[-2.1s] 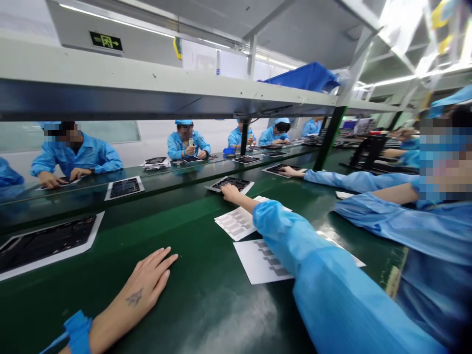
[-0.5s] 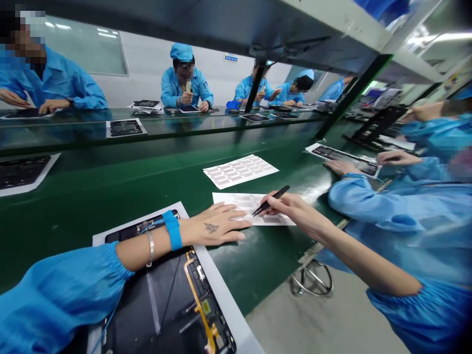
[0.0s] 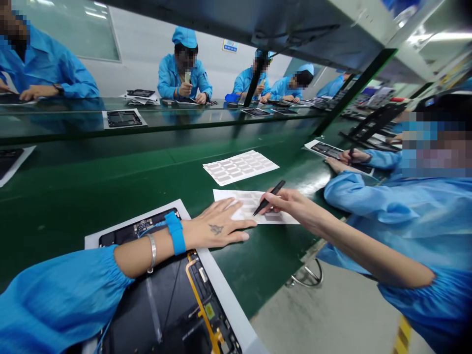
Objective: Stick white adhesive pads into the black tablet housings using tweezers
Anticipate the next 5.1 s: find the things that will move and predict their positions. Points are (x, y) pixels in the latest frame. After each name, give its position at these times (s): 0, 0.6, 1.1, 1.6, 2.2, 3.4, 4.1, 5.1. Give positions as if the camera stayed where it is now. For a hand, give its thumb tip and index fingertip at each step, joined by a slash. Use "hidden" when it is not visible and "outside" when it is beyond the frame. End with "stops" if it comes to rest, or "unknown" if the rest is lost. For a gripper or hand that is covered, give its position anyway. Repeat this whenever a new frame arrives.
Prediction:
black tweezers: (270, 198) (280, 186) (265, 196) (263, 199) (240, 185) (168, 196) (168, 197) (164, 213)
white adhesive pad: hidden hidden hidden (245, 215) (211, 209) (163, 221) stops
left hand: (249, 238)/(256, 223) (246, 239)/(256, 224) (191, 250)/(203, 227) (247, 241)/(253, 226) (163, 213)/(171, 204) (138, 229)/(148, 230) (135, 229)/(150, 228) (135, 230)/(152, 227)
right hand: (261, 194)/(262, 207) (273, 182)/(269, 192) (257, 194)/(259, 202) (255, 196)/(261, 207) (227, 181)/(229, 188) (155, 196)/(170, 206) (155, 197)/(171, 207) (151, 217)/(153, 221)

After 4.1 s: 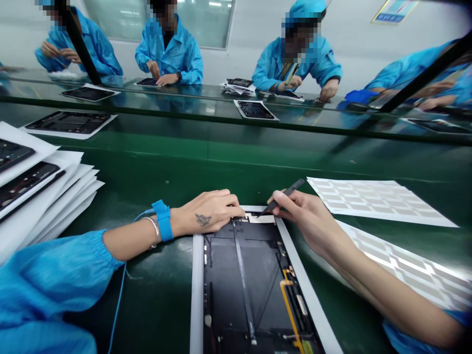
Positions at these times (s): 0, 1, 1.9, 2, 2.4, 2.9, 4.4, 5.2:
black tweezers: (282, 197) (278, 213) (303, 205) (306, 204) (305, 205) (307, 205) hidden (280, 226)
white adhesive pad: (261, 218) (256, 218) (261, 219) (261, 219) (262, 219) (261, 218) (244, 219) (259, 220)
left hand: (231, 212)/(241, 217) (230, 212)/(242, 216) (232, 215)/(251, 219) (232, 215)/(251, 219) (232, 216)/(251, 219) (234, 217)/(253, 219) (229, 219)/(236, 223) (230, 218)/(244, 221)
right hand: (271, 191)/(275, 208) (264, 211)/(258, 215) (293, 198)/(287, 208) (295, 198)/(288, 207) (294, 200)/(287, 208) (294, 201)/(287, 208) (257, 217)/(252, 223) (278, 224)/(269, 228)

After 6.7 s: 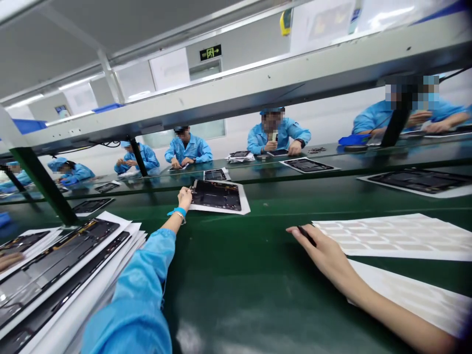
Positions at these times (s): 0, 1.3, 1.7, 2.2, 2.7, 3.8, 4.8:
black tablet housing on white sheet: (216, 196) (173, 201) stops
black tablet housing on white sheet: (420, 180) (420, 180) (420, 180) (420, 180) (420, 180) (420, 180) (303, 215)
black tweezers: (306, 235) (292, 259) (293, 259) (293, 260) (293, 259) (293, 259) (296, 252)
left hand: (198, 191)/(194, 189) (275, 271)/(283, 260) (276, 272)/(283, 259) unknown
right hand: (294, 229)/(290, 234) (281, 259)/(275, 258) unknown

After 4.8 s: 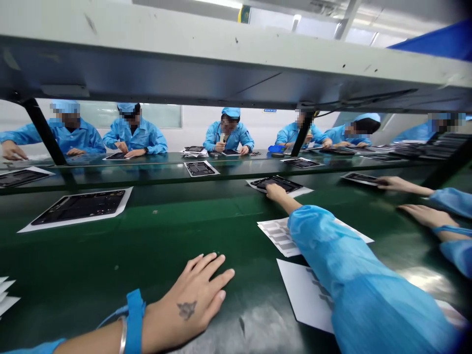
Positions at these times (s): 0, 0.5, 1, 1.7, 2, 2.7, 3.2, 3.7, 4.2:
black tablet housing on white sheet: (235, 244) (215, 249) (218, 314) outside stops
black tweezers: (247, 269) (250, 267) (431, 296) (370, 286) (374, 285) (373, 287) (371, 287) (403, 285) (267, 267)
white adhesive pad: hidden hidden hidden (349, 312) (349, 312) (349, 312) (350, 315) (359, 303) (245, 312)
left hand: (223, 295)/(234, 275) (217, 271)/(222, 265) unknown

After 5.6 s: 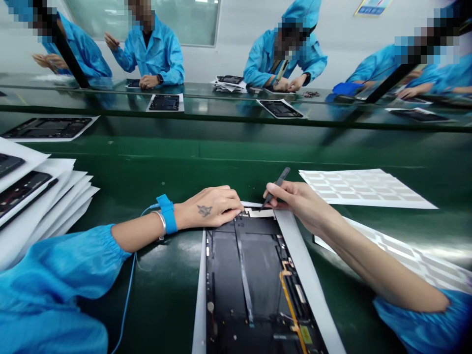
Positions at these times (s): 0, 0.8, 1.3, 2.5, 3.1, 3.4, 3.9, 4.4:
black tweezers: (275, 189) (286, 190) (275, 205) (297, 239) (308, 198) (306, 199) (280, 202) (253, 213)
white adhesive pad: (261, 212) (262, 212) (257, 212) (260, 212) (262, 214) (263, 213) (260, 216) (244, 211)
left hand: (240, 210)/(241, 214) (237, 210)/(246, 211) (236, 210)/(243, 212) (235, 213)/(246, 214) (234, 214)/(251, 215) (235, 213)/(254, 214) (237, 215)/(251, 215) (230, 215)/(236, 217)
right hand: (265, 185)/(271, 199) (273, 188)/(268, 198) (262, 205)/(255, 208) (277, 230)/(265, 229) (295, 195)/(287, 202) (293, 196)/(285, 203) (276, 202)/(268, 206) (256, 213)/(255, 220)

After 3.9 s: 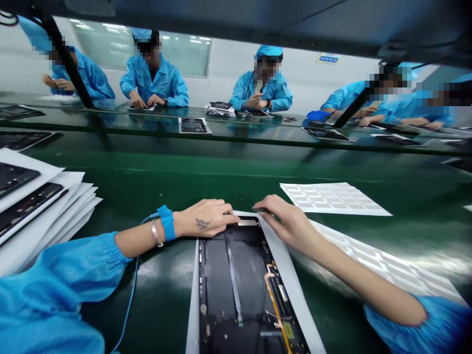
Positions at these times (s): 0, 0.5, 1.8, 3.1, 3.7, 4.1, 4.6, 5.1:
black tablet housing on white sheet: (242, 283) (242, 283) (242, 283) (250, 292) (202, 153) (190, 155) stops
black tweezers: (263, 209) (242, 221) (258, 232) (295, 194) (302, 192) (277, 212) stops
white adhesive pad: (248, 222) (234, 219) (238, 222) (249, 221) hidden hidden hidden hidden
left hand: (228, 222)/(240, 222) (222, 222)/(227, 225) (223, 221)/(232, 224) (226, 207)/(220, 211) (183, 146)/(178, 137) (259, 251)/(266, 235) stops
right hand: (259, 209)/(254, 213) (244, 220)/(243, 227) (253, 229)/(238, 224) (285, 191)/(275, 194) (291, 187)/(281, 192) (264, 212)/(258, 212) stops

